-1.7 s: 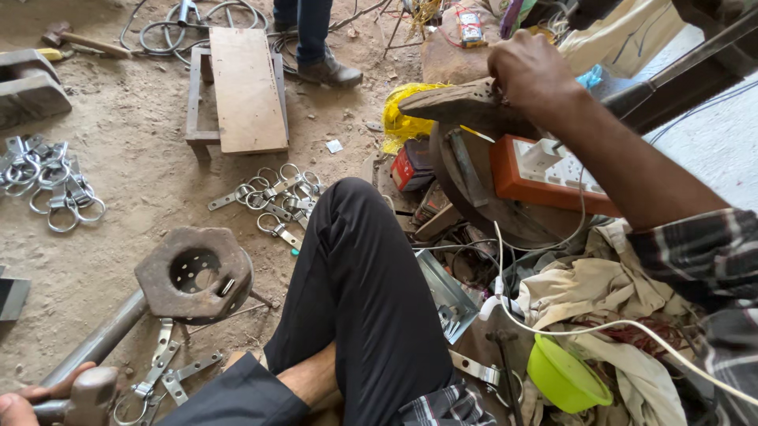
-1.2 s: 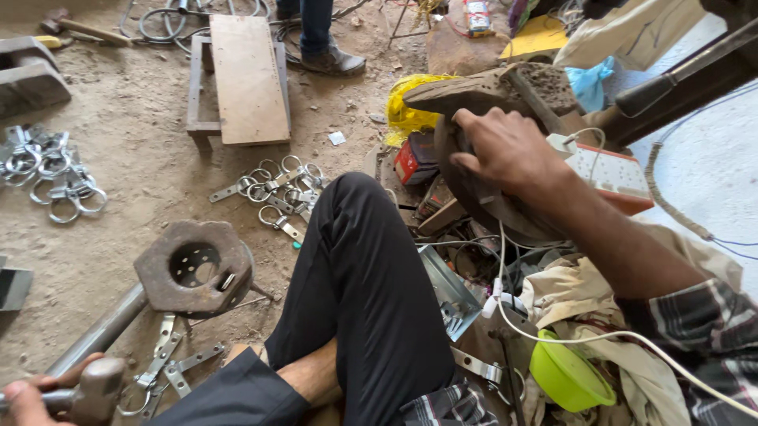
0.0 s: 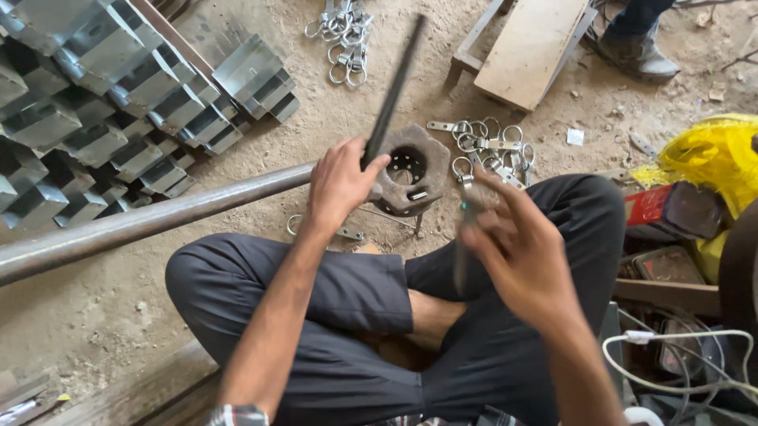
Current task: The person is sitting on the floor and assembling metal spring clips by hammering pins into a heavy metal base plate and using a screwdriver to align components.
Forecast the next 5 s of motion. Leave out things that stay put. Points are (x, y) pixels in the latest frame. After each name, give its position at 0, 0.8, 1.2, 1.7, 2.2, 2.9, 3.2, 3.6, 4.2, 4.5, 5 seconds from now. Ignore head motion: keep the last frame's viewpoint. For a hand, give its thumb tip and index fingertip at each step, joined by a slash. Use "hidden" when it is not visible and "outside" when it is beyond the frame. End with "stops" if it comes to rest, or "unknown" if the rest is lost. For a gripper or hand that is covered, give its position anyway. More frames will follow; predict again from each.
steel hammer: (390, 104) (370, 85) (383, 94) (358, 138) (358, 131) (353, 121) (360, 131) (362, 134) (359, 123) (357, 112) (366, 128)
round-headed steel chisel: (464, 246) (469, 146) (456, 155) (453, 163) (443, 171) (306, 159) (254, 168) (264, 160) (275, 154) (275, 153) (267, 157)
left hand: (386, 157)/(369, 151) (395, 123)/(379, 129) (408, 129)/(395, 123) (360, 112)/(351, 115) (362, 130)/(323, 122) (334, 160)/(329, 156) (276, 160)/(267, 154) (287, 156)/(279, 149) (296, 151)/(290, 146) (295, 151)/(288, 145) (286, 152)/(281, 148)
right hand: (470, 241)/(483, 184) (454, 161)/(482, 130) (458, 158)/(488, 136) (454, 162)/(483, 143) (444, 169)/(469, 147) (403, 108)/(384, 115) (377, 108)/(353, 129) (361, 108)/(352, 119) (355, 100)/(345, 101) (360, 93)/(351, 91) (352, 102)/(346, 91)

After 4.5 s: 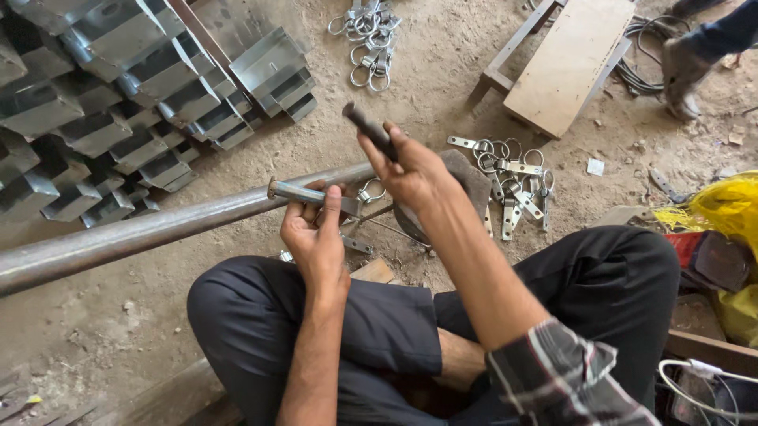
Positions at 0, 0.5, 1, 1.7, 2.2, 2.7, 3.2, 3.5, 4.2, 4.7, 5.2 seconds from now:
steel hammer: (388, 147) (405, 172) (493, 220) (545, 250) (564, 251) (557, 253) (557, 256) (556, 255) (632, 258) (606, 238) (615, 248)
round-headed steel chisel: (313, 196) (303, 201) (359, 207) (403, 206) (456, 198) (466, 199) (465, 202) (466, 203) (472, 213) stops
left hand: (332, 193)/(323, 185) (322, 194)/(316, 188) (372, 207)/(380, 214) (426, 211)/(411, 217) (477, 205)/(463, 197) (480, 209)/(466, 200) (478, 211)/(462, 201) (479, 214)/(464, 203) (487, 224)/(471, 210) (488, 226)/(474, 208) (483, 227)/(467, 207)
right hand: (394, 128)/(384, 125) (395, 145)/(386, 130) (499, 263)/(492, 229) (536, 275)/(520, 273) (557, 271)/(535, 263) (548, 269)/(529, 261) (552, 273)/(528, 264) (551, 273)/(529, 264) (578, 317)/(580, 303) (572, 304)/(572, 290) (574, 316)/(565, 318)

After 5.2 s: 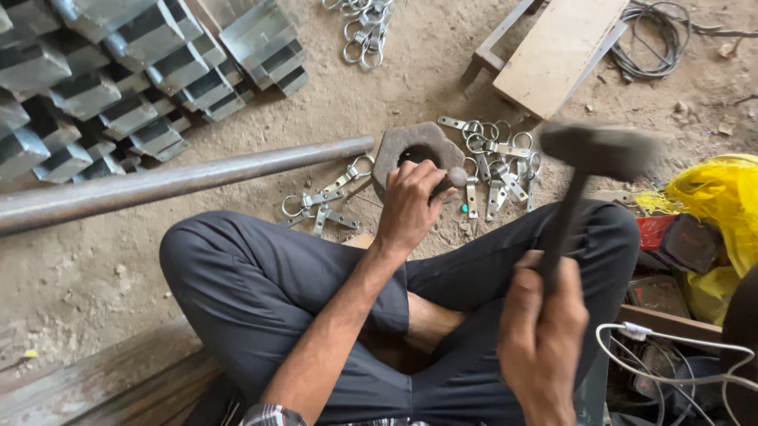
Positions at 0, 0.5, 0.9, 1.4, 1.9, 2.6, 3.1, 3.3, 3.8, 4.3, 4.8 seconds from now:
steel hammer: (568, 207) (498, 216) (465, 234) (493, 228) (669, 273) (646, 261) (513, 237) (516, 237) (511, 237) (522, 242) (512, 243)
round-headed steel chisel: (445, 185) (438, 192) (429, 200) (437, 193) (434, 188) (434, 191) (434, 187) (436, 175) (418, 185) (407, 182) (419, 185)
left hand: (458, 194)/(445, 174) (455, 200)/(442, 180) (447, 207)/(439, 191) (450, 203)/(436, 184) (445, 198)/(435, 180) (447, 203)/(433, 184) (447, 193)/(453, 181) (452, 160)/(439, 193) (426, 160)/(425, 195) (391, 138)/(395, 175) (429, 158)/(425, 192)
right hand: (524, 271)/(517, 275) (488, 266)/(491, 268) (458, 277)/(467, 285) (471, 272)/(481, 265) (572, 288)/(558, 293) (521, 280)/(519, 282) (499, 259)/(490, 272) (505, 257)/(491, 269) (506, 256)/(487, 267) (517, 258)/(497, 269) (508, 258)/(489, 271)

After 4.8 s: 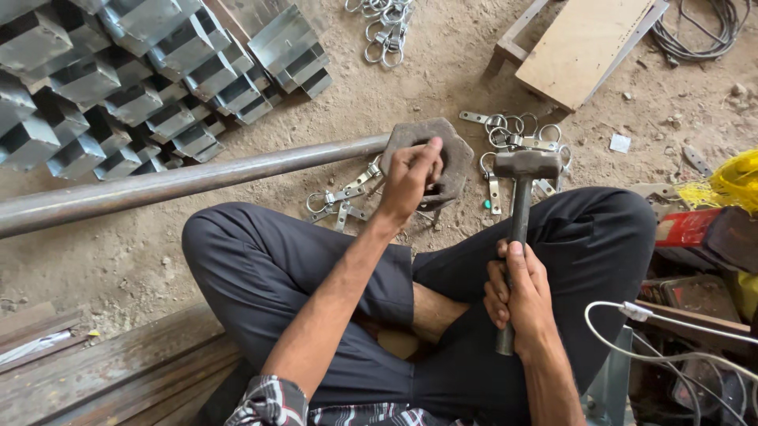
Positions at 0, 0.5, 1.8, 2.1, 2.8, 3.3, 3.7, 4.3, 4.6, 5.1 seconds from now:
steel hammer: (519, 227) (522, 227) (516, 228) (518, 229) (522, 229) (525, 228) (524, 116) (491, 120) (484, 117) (496, 120)
round-headed steel chisel: (426, 172) (425, 178) (416, 178) (422, 174) (451, 186) (447, 173) (439, 172) (446, 178) (445, 182) (451, 204)
left hand: (435, 144)/(432, 179) (419, 139)/(420, 171) (402, 141)/(415, 176) (409, 139)/(423, 170) (489, 160)/(488, 176) (464, 149)/(458, 166) (413, 143)/(391, 124) (412, 150)/(397, 122) (412, 153)/(396, 125) (410, 160)/(399, 119)
right hand: (514, 242)/(496, 256) (519, 242)/(500, 256) (514, 243)/(495, 256) (515, 243)/(496, 256) (519, 244)/(500, 256) (521, 243)/(502, 257) (481, 152)/(499, 158) (437, 151)/(474, 148) (442, 157)/(474, 148) (449, 169)/(480, 156)

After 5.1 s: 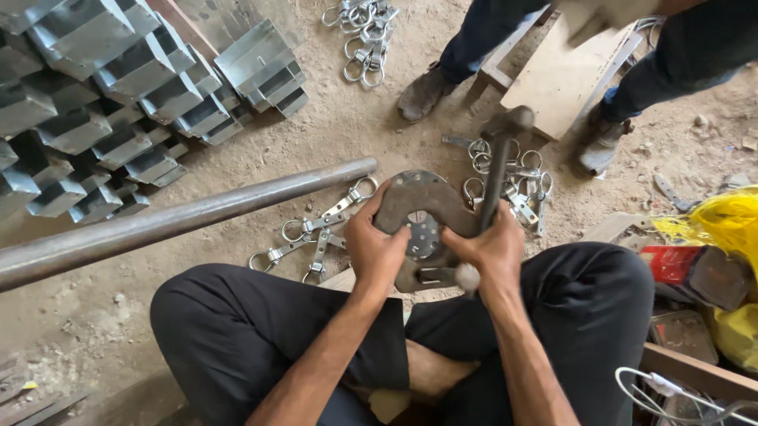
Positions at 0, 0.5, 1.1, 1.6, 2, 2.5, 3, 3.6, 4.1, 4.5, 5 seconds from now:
steel hammer: (495, 178) (516, 193) (519, 198) (520, 191) (503, 154) (498, 172) (498, 156) (497, 171) (494, 176) (536, 258) (469, 278)
round-headed steel chisel: (452, 277) (461, 285) (466, 291) (464, 283) (456, 229) (455, 221) (456, 216) (456, 221) (444, 219) (424, 216) (431, 227)
heavy hexagonal metal base plate: (424, 232) (436, 234) (440, 244) (437, 237) (433, 194) (433, 200) (432, 195) (432, 199) (425, 205) (419, 209) (419, 209)
left hand: (405, 223)/(392, 178) (420, 225)/(408, 181) (427, 232)/(412, 184) (423, 225)/(410, 177) (417, 183)/(404, 141) (419, 186)/(407, 155) (419, 186)/(403, 151) (416, 189)/(401, 155) (413, 183)/(393, 150) (447, 232)/(440, 217) (451, 245)/(441, 226)
right hand: (445, 229)/(478, 213) (458, 235)/(489, 220) (459, 236)/(495, 233) (457, 231)/(491, 220) (451, 193)/(484, 185) (448, 199)/(475, 198) (452, 193)/(481, 187) (448, 196)/(472, 199) (471, 182)/(472, 201) (520, 295)/(510, 314) (468, 322)/(480, 333)

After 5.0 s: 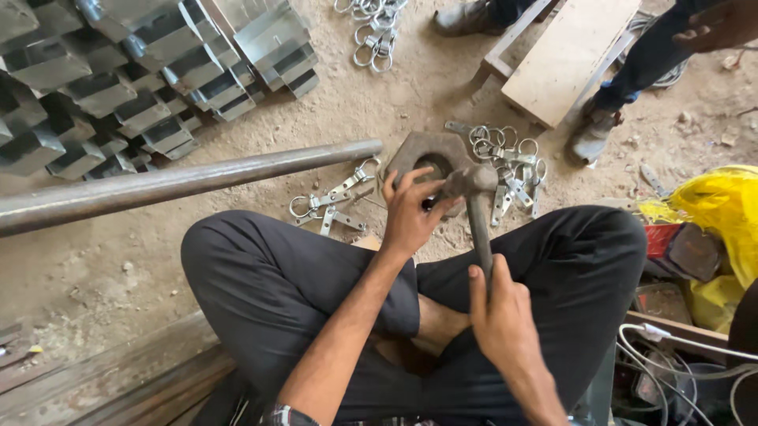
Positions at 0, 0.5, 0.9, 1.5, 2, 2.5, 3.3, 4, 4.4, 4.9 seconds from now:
steel hammer: (478, 225) (482, 219) (486, 231) (513, 231) (506, 233) (510, 235) (500, 234) (504, 235) (506, 231) (499, 233)
round-headed steel chisel: (439, 195) (442, 196) (441, 201) (449, 185) (431, 173) (408, 187) (421, 304) hidden hidden hidden
left hand: (461, 203)/(451, 187) (458, 200)/(451, 183) (456, 205)/(448, 188) (466, 189)/(453, 173) (448, 144)/(452, 180) (402, 143)/(414, 177) (448, 316)/(454, 295) (416, 354)/(415, 338) (444, 223)/(446, 187) (440, 198)/(445, 181)
right hand: (476, 263)/(487, 275) (475, 256)/(485, 262) (482, 268)/(492, 277) (500, 268)/(486, 286) (505, 246)/(486, 257) (511, 249)/(490, 259) (500, 248)/(480, 260) (502, 243)/(483, 260) (505, 238)/(485, 253) (500, 245)/(483, 259)

